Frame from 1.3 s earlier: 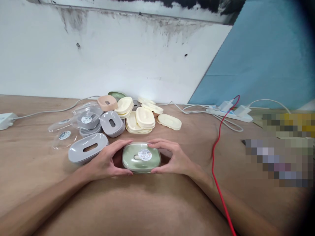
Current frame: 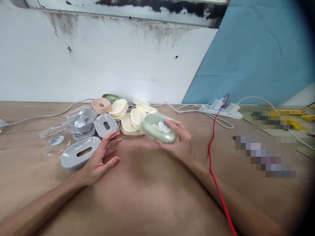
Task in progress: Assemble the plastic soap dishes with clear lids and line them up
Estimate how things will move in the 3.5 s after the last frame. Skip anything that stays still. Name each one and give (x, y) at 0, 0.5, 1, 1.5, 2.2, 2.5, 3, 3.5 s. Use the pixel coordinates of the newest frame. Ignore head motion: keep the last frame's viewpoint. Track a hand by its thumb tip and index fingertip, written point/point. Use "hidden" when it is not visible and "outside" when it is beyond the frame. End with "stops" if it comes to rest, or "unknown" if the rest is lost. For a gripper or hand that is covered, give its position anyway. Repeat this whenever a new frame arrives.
green soap dish with clear lid: (158, 128) (187, 120) (173, 125) stops
cream oval soap dish tray: (164, 122) (164, 122) (156, 126) (155, 127) (152, 145) (133, 155) (139, 157) (148, 163)
grey slotted soap dish: (106, 125) (106, 125) (106, 125) (106, 125) (106, 125) (107, 126) (113, 126) (140, 151)
left hand: (119, 157)/(117, 132) (123, 161)/(120, 134) (123, 161)/(121, 134) (124, 161)/(124, 135) (120, 154)/(127, 147) (111, 140)/(114, 128) (109, 144)/(115, 137) (120, 163)/(131, 161)
right hand: (158, 140)/(164, 120) (182, 125)/(194, 116) (167, 132)/(179, 122) (150, 144)/(152, 132) (141, 159)/(144, 152) (143, 169)/(136, 170) (141, 171)/(135, 165) (148, 163)/(156, 142)

